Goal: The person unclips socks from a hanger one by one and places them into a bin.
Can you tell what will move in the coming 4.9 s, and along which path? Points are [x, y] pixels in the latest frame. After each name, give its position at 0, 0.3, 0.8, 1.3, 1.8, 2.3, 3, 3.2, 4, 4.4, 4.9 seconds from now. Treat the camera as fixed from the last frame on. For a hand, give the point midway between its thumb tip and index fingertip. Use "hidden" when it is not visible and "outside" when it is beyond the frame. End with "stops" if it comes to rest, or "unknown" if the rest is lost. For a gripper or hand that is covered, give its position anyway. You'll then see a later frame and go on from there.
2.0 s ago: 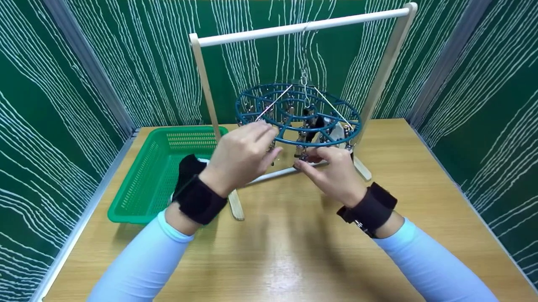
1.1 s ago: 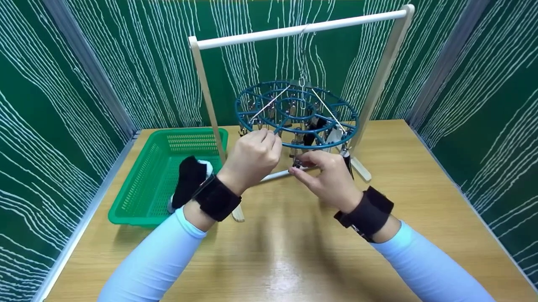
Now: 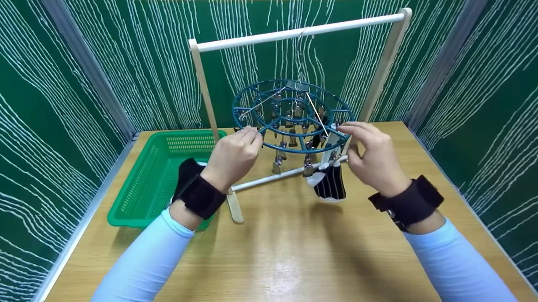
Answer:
black sock with white stripes: [328, 181] [328, 181] [328, 181] [328, 181] [328, 181] [328, 181] [328, 181] [328, 181] [328, 181] [328, 181] [301, 193]
left hand: [267, 134] [264, 132] [256, 128] [268, 130] [289, 142] [284, 141] [281, 142] [281, 142] [292, 159] [299, 187] [302, 185]
right hand: [357, 134] [354, 136] [348, 141] [345, 141] [331, 146] [329, 150] [311, 165] stops

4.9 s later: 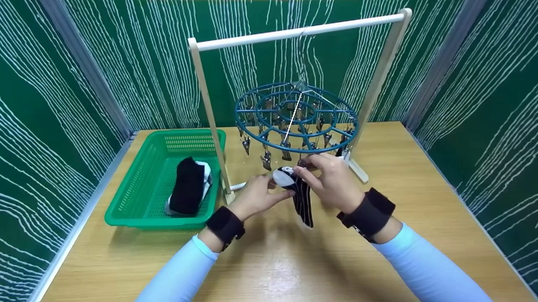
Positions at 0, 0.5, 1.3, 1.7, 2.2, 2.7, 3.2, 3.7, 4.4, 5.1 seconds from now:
black sock with white stripes: [300, 193] [299, 196] [294, 204] [280, 202] [249, 188] [208, 172] [186, 167] [189, 178] [188, 182] [185, 181]
left hand: [300, 185] [304, 185] [299, 202] [286, 200] [253, 186] [213, 167] [193, 152] [198, 158] [193, 173] [185, 149]

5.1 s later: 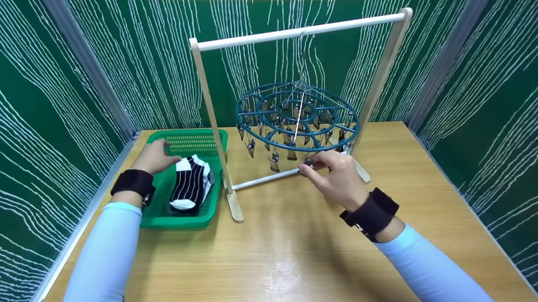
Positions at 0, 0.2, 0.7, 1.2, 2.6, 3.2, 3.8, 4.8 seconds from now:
left hand: [187, 149] [192, 140] [220, 130] [269, 137] [279, 139] [268, 134] [263, 131] [304, 146]
right hand: [314, 165] [314, 164] [315, 165] [316, 164] [312, 164] [350, 139] [343, 143] [319, 150]

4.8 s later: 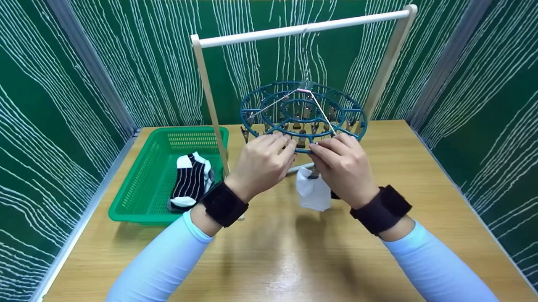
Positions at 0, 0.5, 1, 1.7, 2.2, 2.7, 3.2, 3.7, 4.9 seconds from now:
white sock: [314, 190] [314, 190] [314, 190] [314, 190] [314, 190] [314, 190] [295, 181] [295, 187] [244, 193]
left hand: [305, 144] [292, 141] [284, 138] [285, 139] [282, 155] [297, 186] [311, 186] [308, 189] [252, 191]
right hand: [321, 148] [320, 151] [315, 165] [308, 161] [308, 164] [308, 163] [310, 164] [312, 162] [316, 163]

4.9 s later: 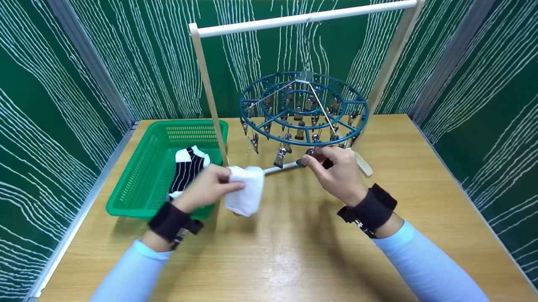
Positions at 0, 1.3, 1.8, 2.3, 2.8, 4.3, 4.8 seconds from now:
white sock: [245, 190] [188, 157] [190, 174] stops
left hand: [252, 186] [198, 141] [199, 158] [197, 165] [205, 152] [297, 138] [299, 136]

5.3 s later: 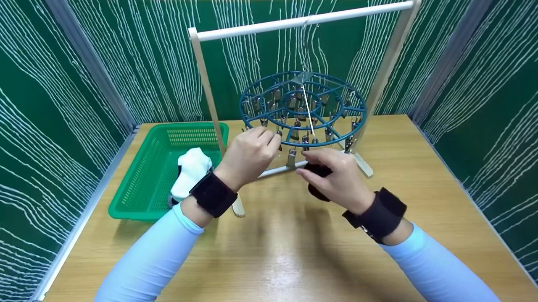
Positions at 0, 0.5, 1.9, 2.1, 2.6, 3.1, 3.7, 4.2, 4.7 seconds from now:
plain black sock: [318, 184] [318, 184] [318, 184] [318, 184] [318, 184] [318, 184] [318, 184] [301, 182] [300, 182]
left hand: [285, 137] [272, 131] [284, 136] [284, 136] [284, 136] [287, 140] [299, 184] [318, 181] [318, 183]
right hand: [312, 161] [336, 143] [338, 147] [330, 156] [311, 161] stops

